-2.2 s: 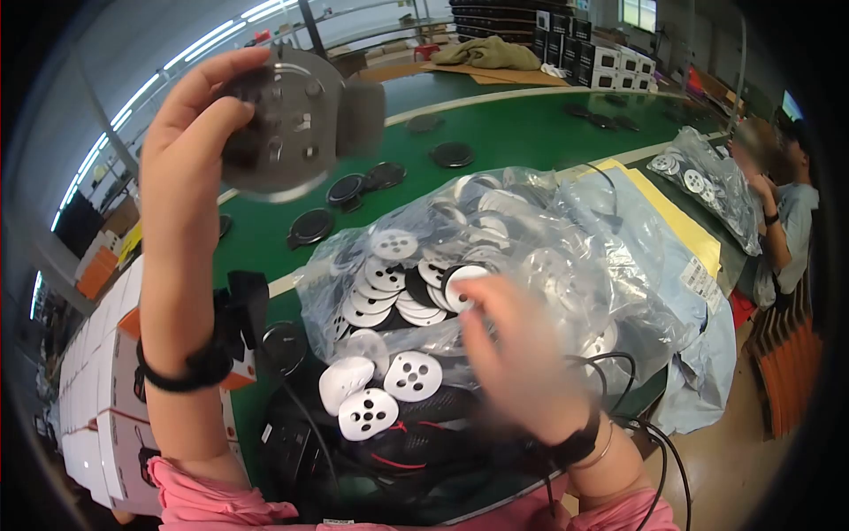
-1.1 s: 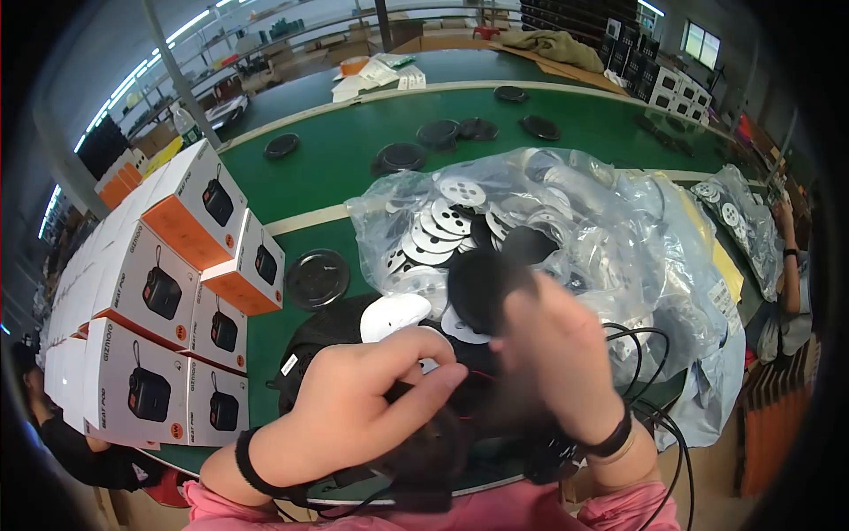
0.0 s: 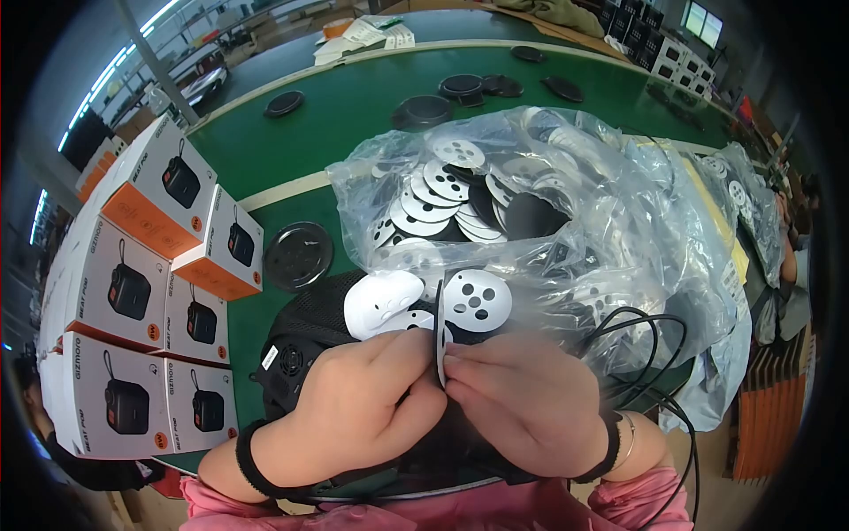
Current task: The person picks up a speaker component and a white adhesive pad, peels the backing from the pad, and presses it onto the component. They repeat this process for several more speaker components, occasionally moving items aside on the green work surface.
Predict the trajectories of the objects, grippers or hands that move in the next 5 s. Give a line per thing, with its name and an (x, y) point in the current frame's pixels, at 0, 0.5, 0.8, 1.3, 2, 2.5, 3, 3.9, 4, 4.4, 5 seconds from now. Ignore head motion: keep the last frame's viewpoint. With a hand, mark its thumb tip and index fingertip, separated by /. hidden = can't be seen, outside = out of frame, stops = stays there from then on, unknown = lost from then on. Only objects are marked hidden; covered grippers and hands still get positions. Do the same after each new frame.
round dark translucent speaker cover: hidden (444, 469) (441, 460) (439, 473) (298, 459) (366, 413) (378, 414) (458, 379) (446, 387) (452, 364) (446, 399)
round black adhesive pad: (439, 333) (448, 346) (438, 332) (464, 353) (368, 324) (555, 290) hidden hidden hidden hidden hidden
white perforated backing paper: (443, 333) (454, 354) (460, 353) (468, 353) (442, 336) (405, 319) stops
left hand: (428, 380)/(418, 369) (438, 396)/(436, 376) (430, 380)/(426, 367) (459, 412)/(434, 407) (305, 328)/(349, 321) (319, 324)/(389, 318) (348, 376)/(401, 302) (368, 386)/(410, 321) (368, 381)/(413, 321) (382, 394)/(430, 323) (432, 444)/(436, 380)
right hand: (460, 391)/(456, 368) (472, 392)/(471, 376) (465, 393)/(460, 372) (476, 397)/(483, 388) (468, 336)/(467, 316) (588, 318)/(605, 284) (593, 418)/(562, 407) (559, 408)/(573, 382) (540, 415)/(552, 378) (509, 389)/(512, 355) (521, 424)/(500, 412)

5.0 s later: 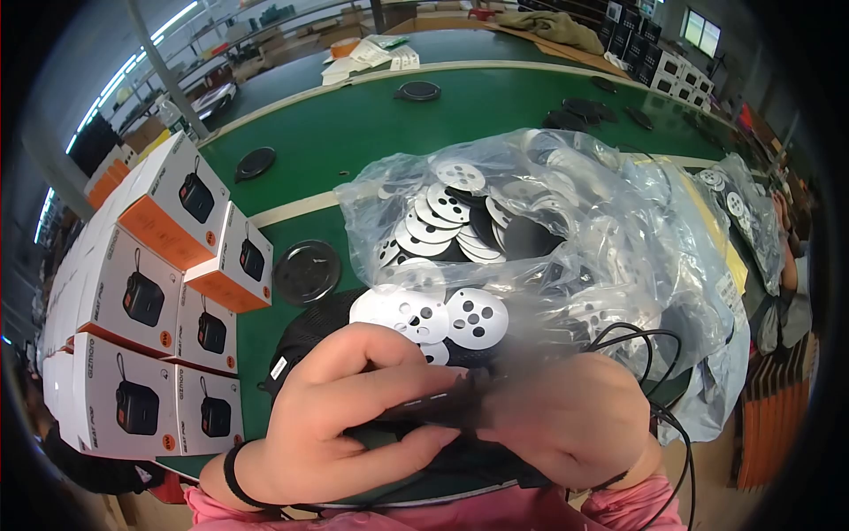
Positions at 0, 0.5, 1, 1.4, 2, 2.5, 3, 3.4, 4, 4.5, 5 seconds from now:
round dark translucent speaker cover: (444, 404) (465, 416) (470, 409) (475, 405) (458, 400) (466, 417) (475, 412) (477, 409) (480, 404) (464, 385) (473, 353)
round black adhesive pad: hidden hidden hidden hidden hidden hidden hidden hidden hidden (461, 387) (473, 350)
left hand: (431, 445)/(435, 385) (433, 447)/(442, 406) (443, 447)/(455, 412) (449, 449)/(457, 409) (416, 412)/(448, 381) (445, 457)/(451, 415) (446, 451)/(449, 415) (447, 448)/(448, 420) (449, 440)/(466, 402) (372, 346)/(442, 331) (399, 369)/(409, 279)
right hand: (514, 429)/(493, 415) (498, 443)/(506, 434) (500, 438)/(502, 432) (522, 435)/(500, 412) (512, 440)/(490, 422) (498, 436)/(504, 431) (494, 433)/(497, 430) (489, 432)/(499, 426) (490, 424)/(503, 406) (494, 381)/(483, 311) (489, 389)/(478, 288)

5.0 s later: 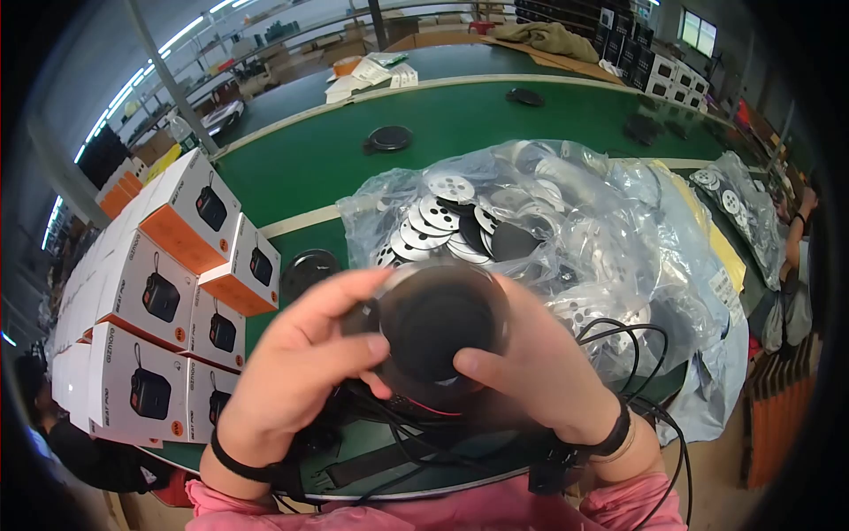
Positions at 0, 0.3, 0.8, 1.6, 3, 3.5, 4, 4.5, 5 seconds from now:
round dark translucent speaker cover: (442, 332) (254, 57) (320, 168) (520, 143) stops
round black adhesive pad: hidden hidden hidden hidden (451, 320) (453, 319) (460, 336) (452, 321) (462, 338)
left hand: (380, 346)/(390, 272) (214, 76)/(225, 82) (304, 174)/(300, 180) (441, 205)/(443, 199) (428, 378)/(449, 315) (428, 378)/(450, 316) (431, 385)/(455, 319) (413, 385)/(446, 305) (409, 417)/(449, 315)
right hand: (457, 365)/(452, 281) (446, 375)/(438, 314) (450, 375)/(435, 331) (449, 371)/(427, 343) (463, 356)/(460, 343) (466, 360)/(464, 350) (468, 363)/(466, 354) (458, 362)/(458, 347) (469, 354)/(473, 338)

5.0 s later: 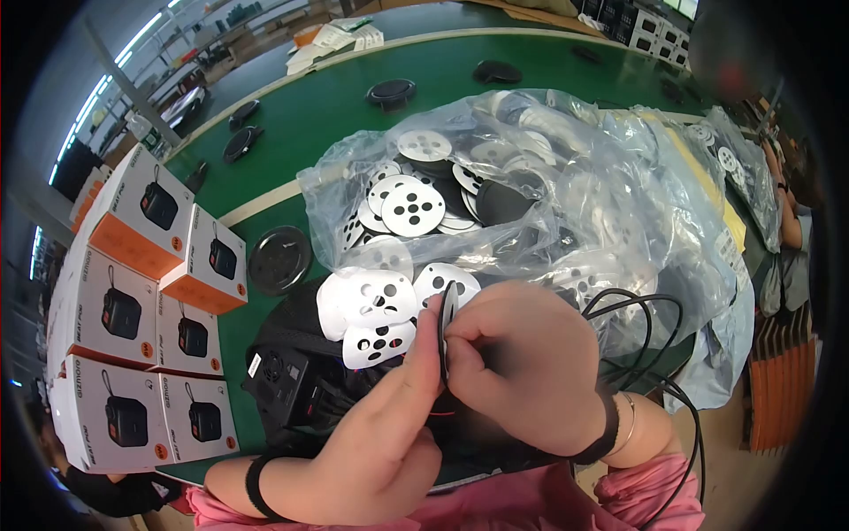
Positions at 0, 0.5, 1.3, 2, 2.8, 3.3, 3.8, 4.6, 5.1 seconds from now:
round black adhesive pad: (446, 332) (422, 312) (444, 311) (438, 318) (478, 422) (421, 417) (414, 414) (399, 388) (402, 358)
white perforated backing paper: (450, 325) (427, 312) hidden hidden hidden (422, 414) (416, 411) (398, 389) (404, 359)
left hand: (392, 426)/(426, 307) (382, 422)/(407, 292) (386, 430)/(432, 296) (424, 379)/(429, 288) (445, 433)/(446, 414) (371, 407)/(401, 393) (371, 398)/(393, 381) (384, 396)/(348, 276) (401, 402)/(372, 288)
right hand: (456, 352)/(459, 333) (436, 367)/(437, 335) (442, 371)/(443, 354) (467, 315)/(464, 315) (526, 281)/(494, 295) (487, 429)/(474, 420) (467, 426)/(457, 410) (450, 434)/(441, 421) (436, 416)/(425, 396)

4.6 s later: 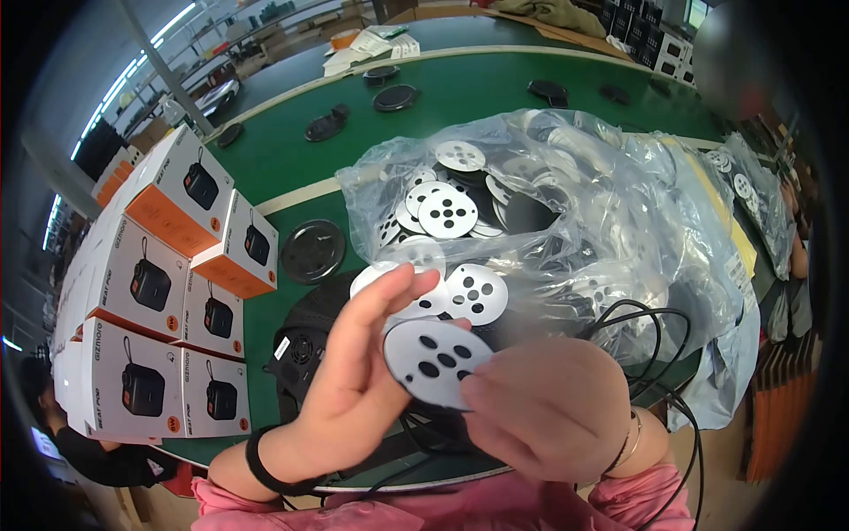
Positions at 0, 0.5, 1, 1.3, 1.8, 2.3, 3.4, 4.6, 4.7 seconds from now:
round dark translucent speaker cover: (312, 251) (312, 251) (312, 251) (312, 251) (312, 251) (312, 251) (316, 243) (436, 342) (434, 339)
round black adhesive pad: (439, 364) (443, 339) (446, 339) (460, 345) (417, 357) (366, 359) (479, 324) (572, 333) (570, 334)
white perforated backing paper: (439, 364) (444, 338) (452, 350) (456, 357) (463, 370) (457, 312) (463, 279) stops
left hand: (424, 371)/(400, 261) (435, 381)/(419, 275) (437, 378)/(440, 294) (440, 382)/(451, 303) (374, 353)/(401, 344) (309, 333)/(367, 328) (310, 246)/(291, 216) (366, 363)/(412, 292) (375, 362)/(409, 295)
right hand: (479, 412)/(477, 393) (469, 393)/(464, 371) (474, 391)/(474, 372) (477, 392)/(488, 382) (488, 393)/(487, 382) (493, 328)/(486, 303) (521, 327)/(502, 302) (609, 277)/(567, 282) (609, 283)/(562, 284)

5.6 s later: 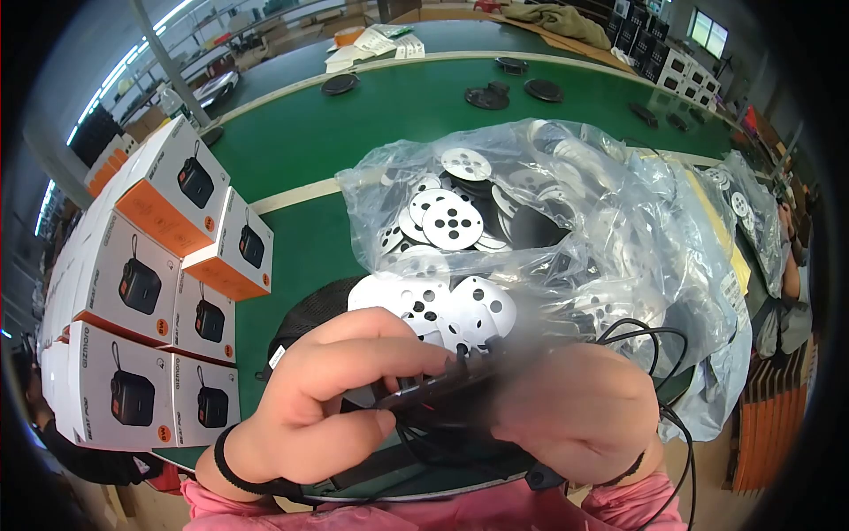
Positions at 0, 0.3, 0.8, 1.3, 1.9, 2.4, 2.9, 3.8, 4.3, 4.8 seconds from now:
round dark translucent speaker cover: (444, 382) (441, 405) (434, 428) (439, 432) (440, 433) (454, 404) (465, 376) (459, 357) (458, 372) (451, 415)
round black adhesive pad: (458, 406) (448, 433) (452, 449) (452, 445) (454, 446) (465, 416) (475, 386) (469, 361) (465, 386) hidden
left hand: (374, 426)/(441, 362) (369, 439)/(449, 381) (430, 488)/(445, 418) (450, 466)/(449, 423) (449, 461)/(449, 427) (451, 424)/(458, 397) (447, 410)/(460, 378) (389, 327)/(433, 323) (414, 388)/(439, 353) (457, 441)/(476, 396)
right hand: (513, 427)/(494, 414) (503, 445)/(500, 447) (515, 450)/(503, 434) (500, 448)/(516, 442) (498, 447)/(513, 441) (495, 423)/(505, 403) (495, 391)/(527, 383) (497, 415)/(516, 393) (504, 410)/(528, 385) (514, 431)/(516, 419)

